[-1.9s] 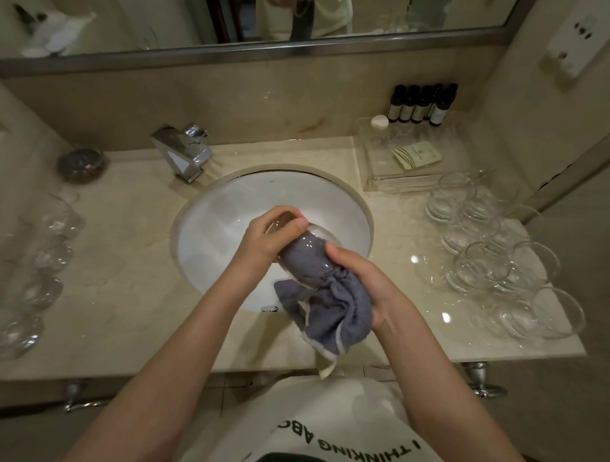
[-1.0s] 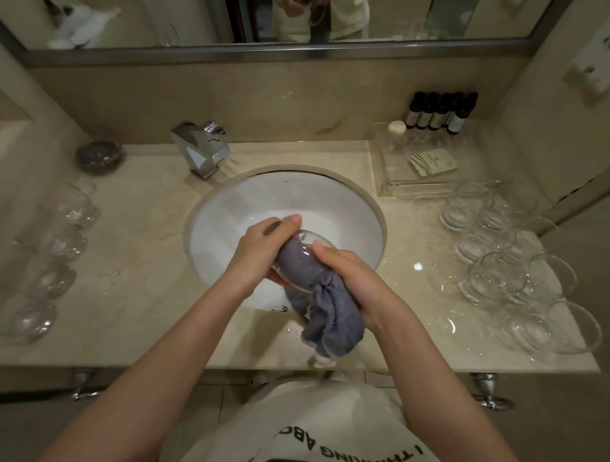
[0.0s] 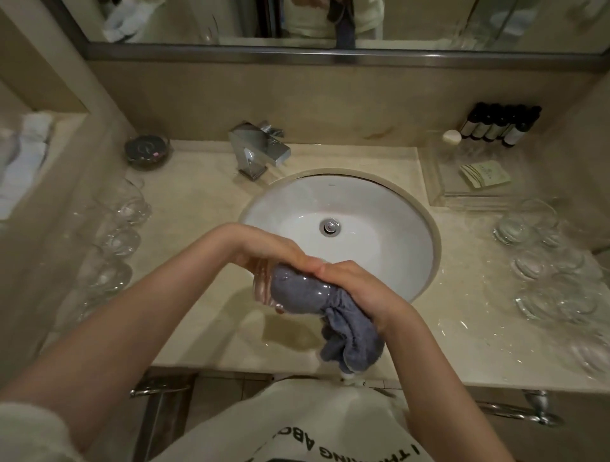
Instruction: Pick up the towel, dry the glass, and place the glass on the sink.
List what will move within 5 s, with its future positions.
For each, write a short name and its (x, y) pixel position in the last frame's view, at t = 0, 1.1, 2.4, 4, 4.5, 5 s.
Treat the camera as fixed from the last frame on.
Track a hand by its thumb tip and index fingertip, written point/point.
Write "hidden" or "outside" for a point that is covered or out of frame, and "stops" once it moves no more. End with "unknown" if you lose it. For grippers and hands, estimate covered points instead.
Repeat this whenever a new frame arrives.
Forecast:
blue-grey towel: (341, 319) (257, 279) (247, 287) (462, 335) (473, 337) (475, 313)
clear drinking glass: (294, 288) (160, 209) (151, 201) hidden hidden (182, 206)
clear drinking glass: (548, 298) hidden hidden (551, 295) (545, 290) (489, 231)
left hand: (324, 278)/(315, 293) (186, 222)/(169, 189) (168, 213)/(157, 176) (583, 321)/(536, 273) (595, 315)/(537, 270) (520, 220)/(484, 199)
right hand: (313, 268)/(305, 284) (253, 240)/(245, 237) (241, 249)/(234, 246) (484, 305)/(468, 301) (495, 294)/(478, 288) (502, 273)/(494, 269)

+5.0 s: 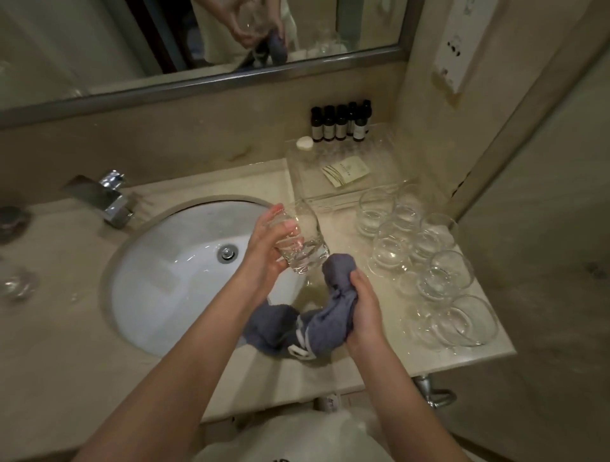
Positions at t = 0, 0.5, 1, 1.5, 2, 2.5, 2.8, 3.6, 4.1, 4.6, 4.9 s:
blue-grey towel: (324, 319) (261, 275) (269, 292) (277, 288) (287, 292) (289, 290) (290, 291) (295, 293) (257, 302) (110, 350) (67, 372)
clear drinking glass: (299, 238) (249, 264) (245, 273) (251, 271) (252, 276) (260, 275) (264, 271) (269, 273) (214, 273) (87, 304) (38, 306)
left hand: (300, 227)/(292, 208) (263, 242)/(274, 249) (246, 242)/(245, 255) (225, 242)/(256, 247) (263, 245)/(242, 244) (264, 256)/(251, 241) (262, 243)/(269, 251) (257, 245)/(253, 239) (221, 281)/(209, 263) (82, 262)/(96, 268) (32, 273)/(42, 263)
right hand: (343, 272)/(336, 269) (260, 260)/(270, 229) (276, 258)/(292, 226) (291, 248)/(300, 224) (305, 252)/(313, 227) (310, 248)/(307, 226) (311, 249)/(314, 227) (319, 252)/(319, 233) (257, 252)/(258, 241) (54, 362)/(71, 312) (41, 348)/(21, 333)

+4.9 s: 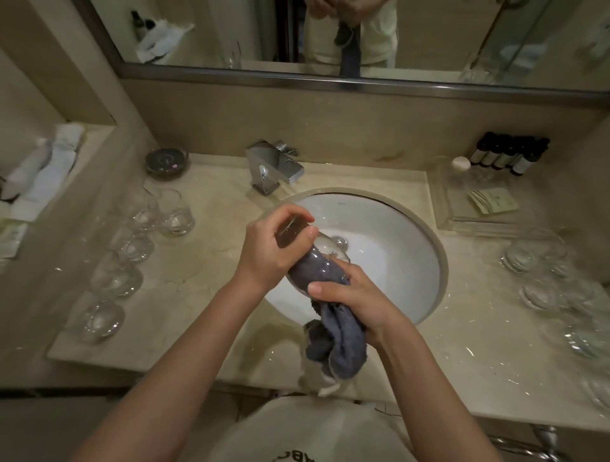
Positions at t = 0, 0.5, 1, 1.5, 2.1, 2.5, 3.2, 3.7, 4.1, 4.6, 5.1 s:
blue-grey towel: (334, 319) (291, 299) (258, 295) (245, 302) (238, 306) (241, 309) (244, 309) (245, 314) (249, 306) (231, 315) (224, 317)
clear drinking glass: (311, 253) (272, 228) (241, 221) (225, 231) (223, 234) (225, 238) (232, 237) (223, 242) (237, 239) (183, 221) (156, 233)
left hand: (316, 224)/(312, 217) (298, 230)/(290, 216) (281, 223)/(276, 224) (270, 225)/(272, 225) (265, 221)/(274, 226) (243, 238)/(264, 229) (238, 252)/(262, 221) (242, 255)/(271, 217) (259, 252)/(272, 247) (205, 218)/(202, 222) (176, 235)/(152, 219)
right hand: (307, 290)/(298, 273) (270, 260)/(266, 244) (238, 258)/(241, 237) (230, 268)/(232, 247) (236, 260)/(237, 247) (250, 270)/(240, 255) (259, 273)/(245, 258) (260, 281)/(238, 257) (240, 254)/(246, 243) (225, 277)/(220, 271) (219, 279)/(214, 276)

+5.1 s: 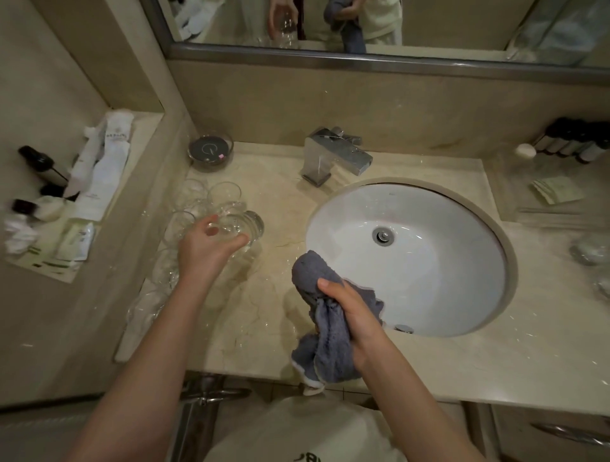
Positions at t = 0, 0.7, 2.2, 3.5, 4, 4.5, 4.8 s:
blue-grey towel: (327, 322) (329, 319) (386, 313) outside (582, 360) (549, 303) (514, 284)
clear drinking glass: (238, 231) (224, 239) stops
clear drinking glass: outside outside outside outside outside (601, 240) (542, 254)
left hand: (249, 233)/(217, 215) (238, 246)/(212, 215) (346, 231)/(337, 203) outside outside/(582, 230) (508, 216)/(486, 227) (469, 230)/(461, 247)
right hand: (314, 281)/(311, 279) (318, 282)/(310, 280) (387, 273)/(368, 276) outside/(601, 318) (606, 321)/(578, 315) (556, 262)/(549, 241) (519, 245)/(512, 216)

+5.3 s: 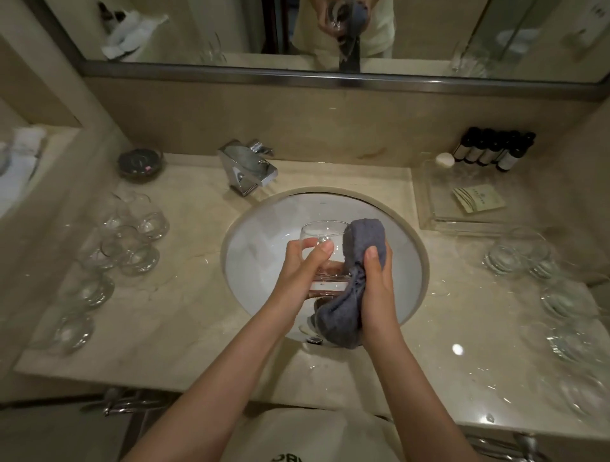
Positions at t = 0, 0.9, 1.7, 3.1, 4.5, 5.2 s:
blue-grey towel: (351, 286) (321, 297) (303, 294) (304, 299) (288, 316) (277, 317)
clear drinking glass: (326, 257) (270, 281) (239, 277) (233, 279) (265, 261) (237, 270)
left hand: (337, 243)/(326, 243) (296, 237)/(285, 227) (265, 242)/(278, 240) (250, 234)/(261, 250) (319, 239)/(313, 253) (301, 232)/(302, 240)
right hand: (365, 245)/(367, 226) (337, 248)/(341, 234) (317, 245)/(331, 228) (283, 274)/(287, 252) (275, 275)/(271, 257) (259, 276)/(262, 252)

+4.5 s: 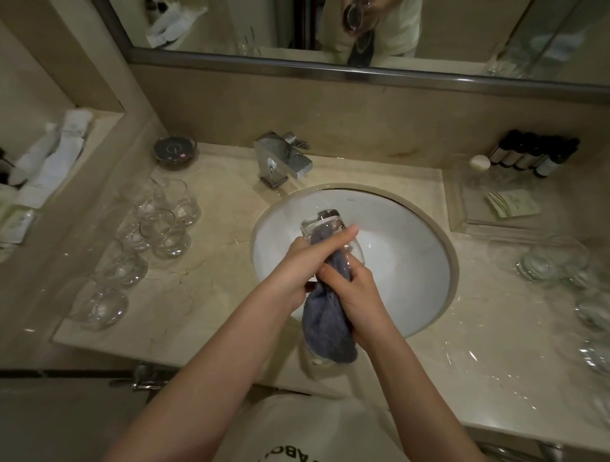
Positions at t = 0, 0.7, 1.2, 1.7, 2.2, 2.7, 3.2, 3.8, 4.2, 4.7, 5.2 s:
blue-grey towel: (326, 305) (321, 304) (342, 309) (343, 312) (344, 312) (330, 302) (299, 307) (242, 315) (236, 314) (235, 315) (264, 310)
clear drinking glass: (331, 243) (322, 239) (346, 237) (340, 243) (348, 240) (329, 237) (218, 224) (151, 268) (146, 267) stops
left hand: (362, 231)/(351, 245) (347, 222)/(346, 230) (336, 231)/(348, 222) (355, 236)/(369, 232) (360, 257)/(365, 235) (342, 258)/(334, 243) (234, 234)/(212, 219) (176, 273)/(144, 248) (176, 280)/(147, 250) (173, 269)/(142, 241) (179, 255)/(157, 233)
right hand: (315, 264)/(311, 246) (307, 261)/(306, 240) (352, 276)/(320, 244) (348, 267)/(315, 244) (356, 281)/(322, 254) (333, 253)/(306, 245) (285, 276)/(281, 269) (220, 287)/(224, 281) (222, 283)/(218, 282) (223, 286)/(218, 283) (254, 276)/(252, 277)

